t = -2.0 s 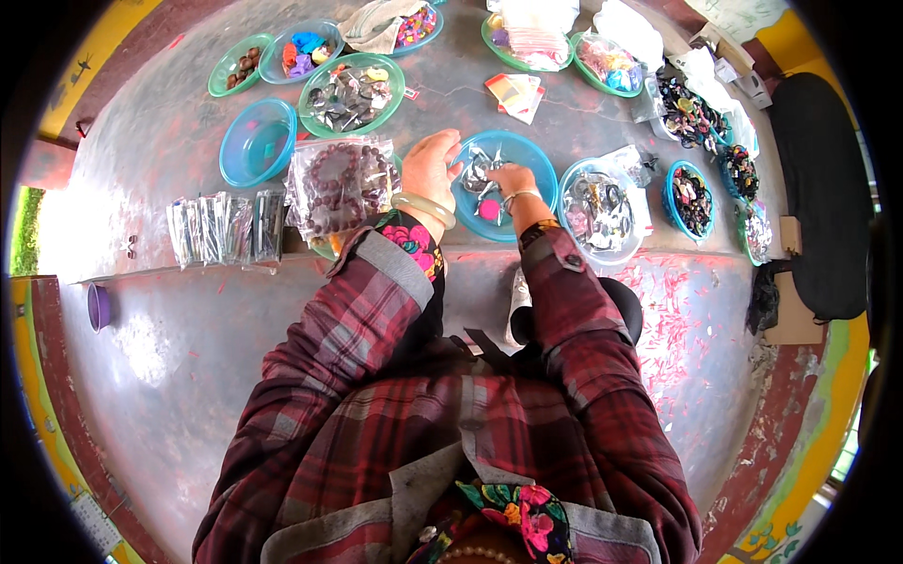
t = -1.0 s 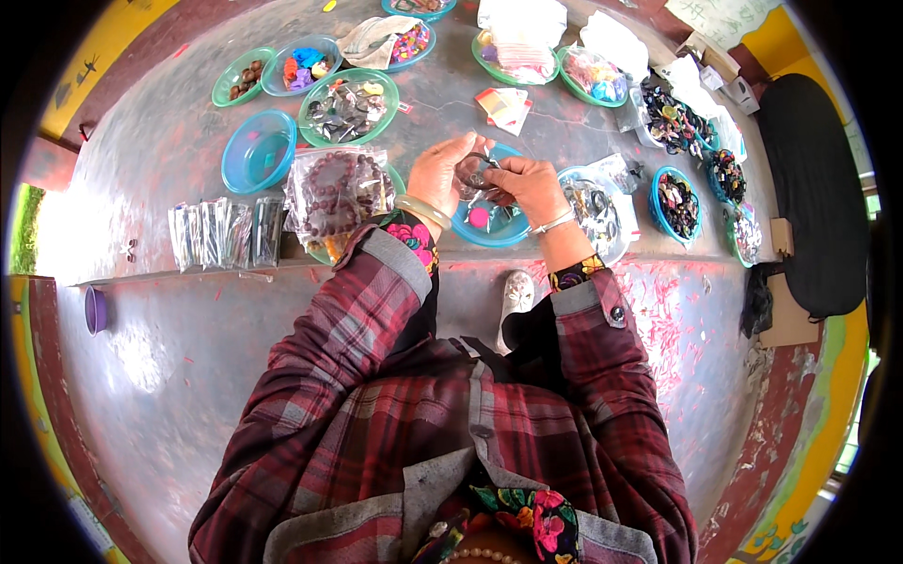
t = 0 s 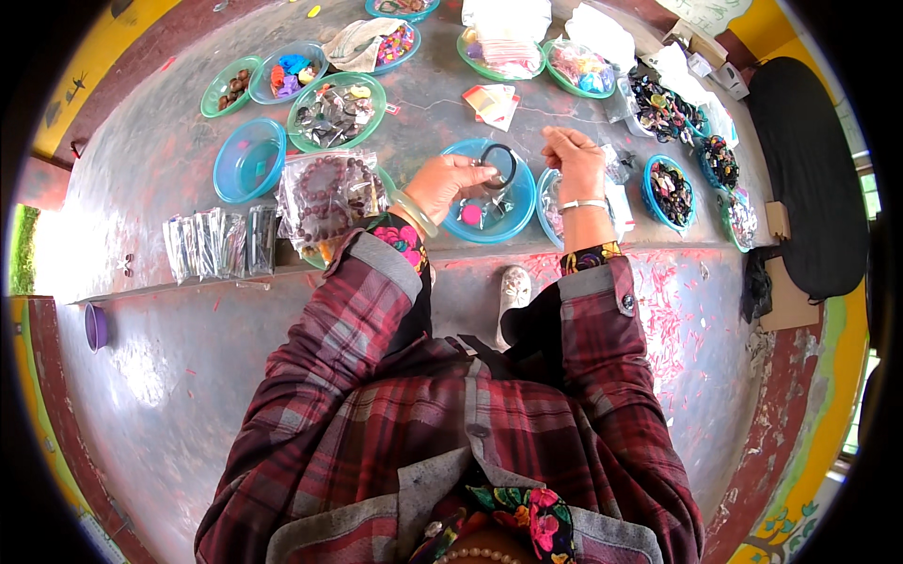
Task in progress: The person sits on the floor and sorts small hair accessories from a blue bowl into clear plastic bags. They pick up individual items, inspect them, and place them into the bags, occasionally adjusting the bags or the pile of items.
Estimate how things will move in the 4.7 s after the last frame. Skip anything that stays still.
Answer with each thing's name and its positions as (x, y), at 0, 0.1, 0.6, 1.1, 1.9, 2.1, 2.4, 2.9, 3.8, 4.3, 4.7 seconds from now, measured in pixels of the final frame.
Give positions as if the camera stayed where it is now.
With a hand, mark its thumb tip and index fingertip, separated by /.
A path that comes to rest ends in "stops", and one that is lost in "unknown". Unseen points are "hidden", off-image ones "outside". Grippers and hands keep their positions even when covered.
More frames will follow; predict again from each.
black ring hair tie in clear packet: (497, 165) (489, 157) (490, 158) (613, 201) hidden hidden hidden hidden hidden hidden hidden
thin black hair tie in clear packet: hidden hidden hidden hidden hidden hidden (489, 192) (491, 217) (467, 162) (489, 152) (485, 145)
left hand: (488, 169)/(495, 171) (481, 163)/(489, 165) (482, 165)/(487, 169) (479, 165)/(483, 168) (443, 145)/(453, 148) (445, 147)/(456, 151) (446, 149)/(456, 153) (446, 149)/(456, 153) (462, 138)/(477, 145) (473, 147)/(477, 152) (463, 147)/(468, 152)
right hand: (545, 131)/(542, 134) (542, 132)/(538, 135) (525, 144)/(520, 147) (621, 193)/(626, 194) (507, 194)/(508, 195) (503, 196)/(506, 193) (492, 205)/(500, 198) (490, 208)/(500, 209) (475, 172)/(469, 170) (522, 139)/(517, 142) (539, 132)/(529, 141)

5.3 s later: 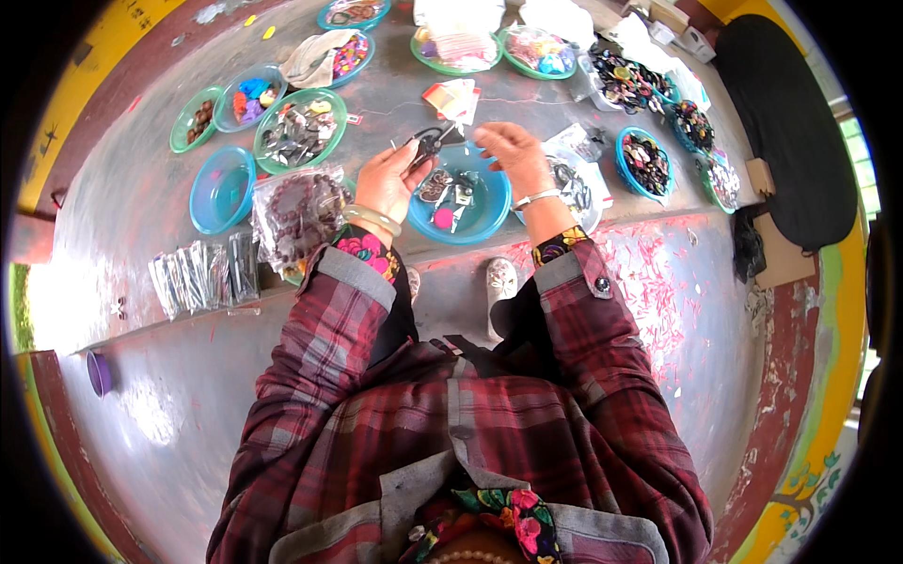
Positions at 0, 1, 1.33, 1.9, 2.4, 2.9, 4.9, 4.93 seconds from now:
beaded hair tie in clear packet: hidden (458, 190) (458, 190) (453, 187) (445, 139) (427, 167) (597, 198) (599, 199)
left hand: (410, 143)/(421, 146) (383, 145)/(393, 156) (389, 146)/(401, 156) (394, 149)/(405, 161) (416, 142)/(422, 144) (424, 143)/(436, 147) (436, 156)/(451, 166) (436, 156)/(451, 166)
right hand: (480, 134)/(480, 132) (555, 152)/(556, 150) (472, 184)/(480, 183) (462, 196)/(473, 197) (467, 154)/(466, 152) (446, 176)/(442, 175) (593, 208)/(586, 205) (592, 209)/(584, 207)

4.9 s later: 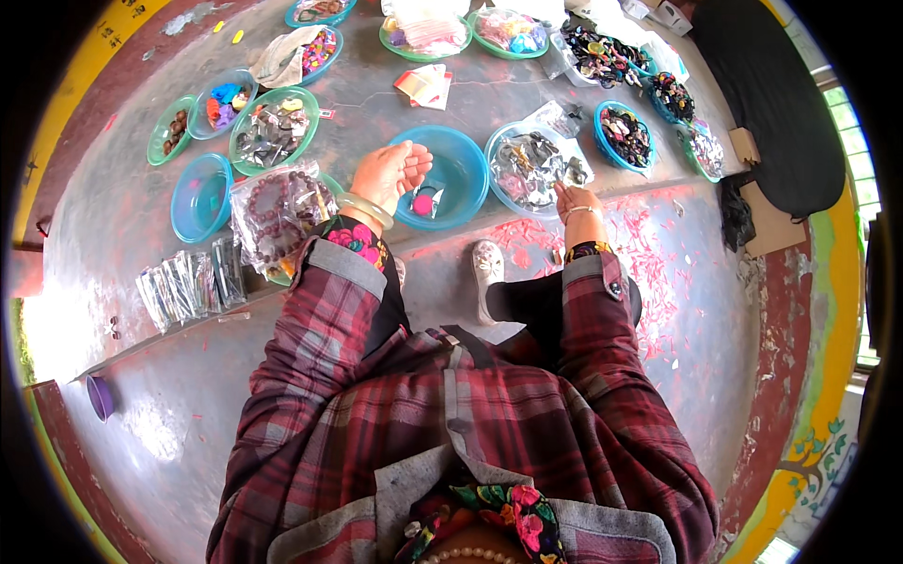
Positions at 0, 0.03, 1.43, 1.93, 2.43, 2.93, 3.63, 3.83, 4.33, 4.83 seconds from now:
hair tie with pink disc in packet: (422, 204) (422, 204) (422, 204) (414, 209) (418, 208) (419, 184) (423, 145) (427, 155) (423, 163) (434, 146)
left hand: (406, 142)/(422, 151) (406, 143)/(422, 151) (363, 141)/(378, 149) (365, 145)/(379, 153) (368, 143)/(382, 152) (370, 140)/(382, 146) (422, 149)/(432, 142) (420, 147)/(433, 138) (420, 158)/(430, 159) (417, 155)/(425, 156)
right hand: (572, 183)/(565, 181) (571, 184)/(563, 183) (431, 204)/(442, 193) (434, 195)/(438, 193) (437, 191)/(443, 190) (435, 177)/(441, 178) (426, 135)/(408, 132) (423, 133)/(405, 140) (486, 84)/(465, 88) (455, 116)/(452, 122)

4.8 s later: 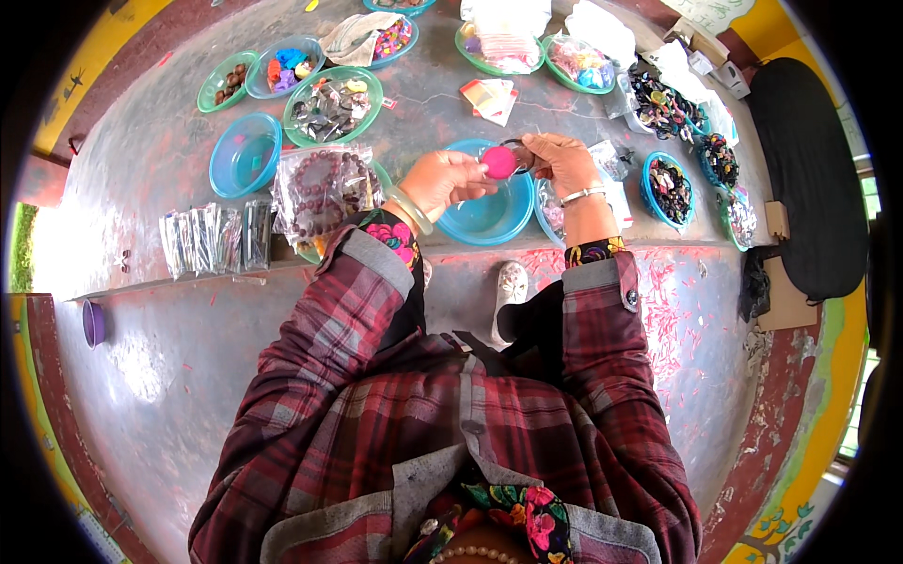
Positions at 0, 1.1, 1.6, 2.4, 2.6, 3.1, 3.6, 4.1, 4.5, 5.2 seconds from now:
hair tie with pink disc in packet: (499, 162) (556, 218) stops
maroon hair accessory in clear packet: (460, 183) (460, 183) (460, 183) (471, 171) (474, 147) (468, 164) (480, 167) (604, 206) stops
left hand: (482, 167)/(488, 170) (457, 145)/(461, 155) (413, 130)/(420, 138) (422, 137)/(431, 143) (423, 132)/(430, 136) (469, 137)/(483, 141) (455, 129)/(471, 135) (452, 134)/(468, 142) (450, 131)/(477, 144) (510, 212)/(553, 193)
right hand: (526, 138)/(521, 143) (607, 202)/(608, 205) (500, 184)/(496, 179) (473, 179)/(477, 178) (477, 145)/(471, 147) (473, 184)/(469, 189) (495, 189)/(492, 201) (601, 218)/(592, 217) (549, 206)/(537, 210) (551, 156)/(536, 144)

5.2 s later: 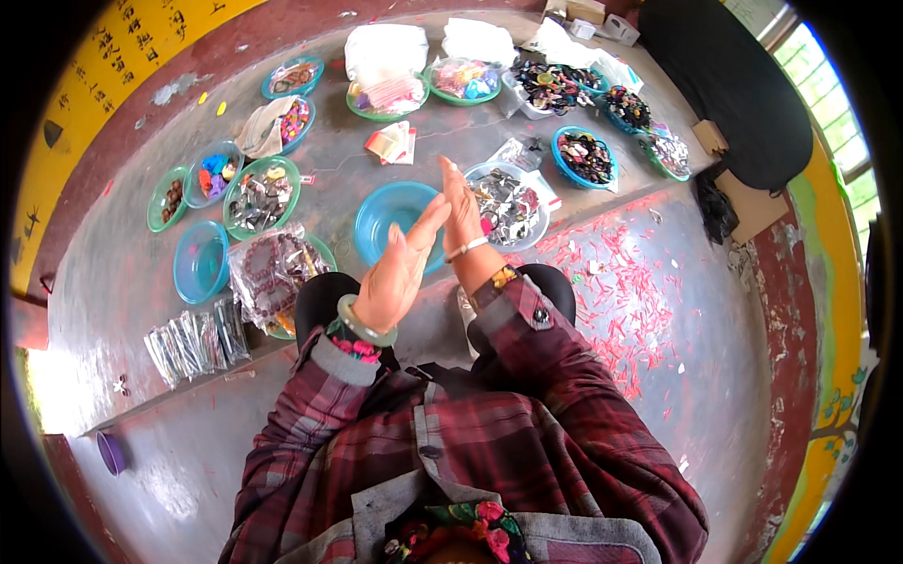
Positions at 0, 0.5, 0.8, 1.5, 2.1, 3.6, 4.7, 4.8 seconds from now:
pale translucent bowl of packets: (504, 206) (504, 206) (504, 206) (504, 206) (504, 206) (506, 205) (462, 121) (410, 124)
left hand: (396, 229)/(439, 200) (343, 244)/(359, 206) (325, 266)/(408, 246) (393, 362)/(389, 341) (389, 361)/(387, 347) (388, 359)/(387, 349) stops
right hand: (444, 171)/(433, 167) (389, 328)/(348, 250) (464, 233)/(467, 206) (473, 270)/(483, 268) (484, 267)/(490, 265) (519, 258)/(517, 251) (488, 152)/(486, 153) (446, 149)/(445, 151)

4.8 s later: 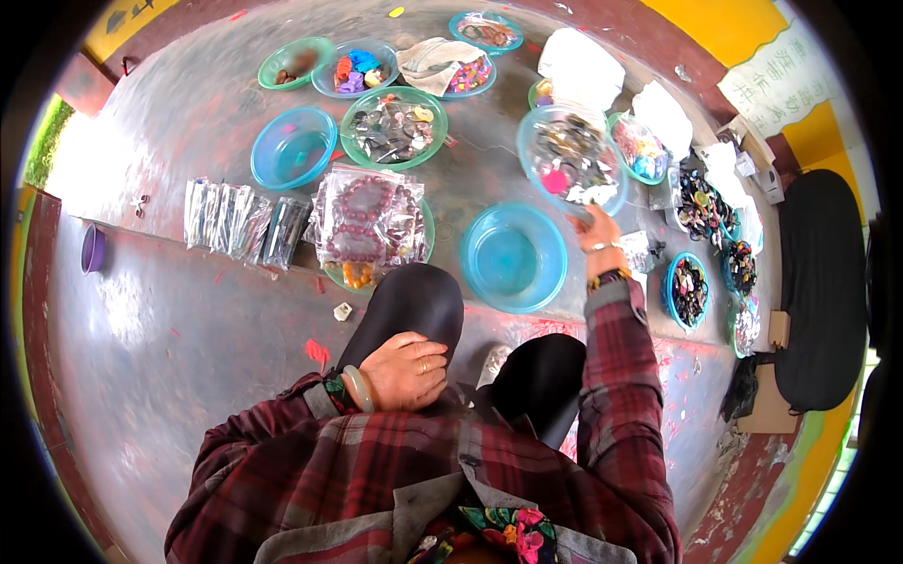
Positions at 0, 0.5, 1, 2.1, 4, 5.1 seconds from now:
pale translucent bowl of packets: (571, 159) (501, 148) (503, 144) (496, 142) stops
green bowl of silvery packets: (394, 127) (394, 127) (394, 127) (394, 123) (588, 327) (588, 327)
left hand: (439, 383)/(443, 375) (415, 376)/(423, 367) (416, 377)/(424, 369) (400, 381)/(426, 369) (509, 379)/(524, 347) (490, 379)/(516, 351)
right hand: (591, 207)/(586, 207) (525, 180)/(522, 184) (533, 175)/(533, 179) (421, 149)/(424, 149) (466, 391)/(471, 324) (434, 409)/(423, 326)

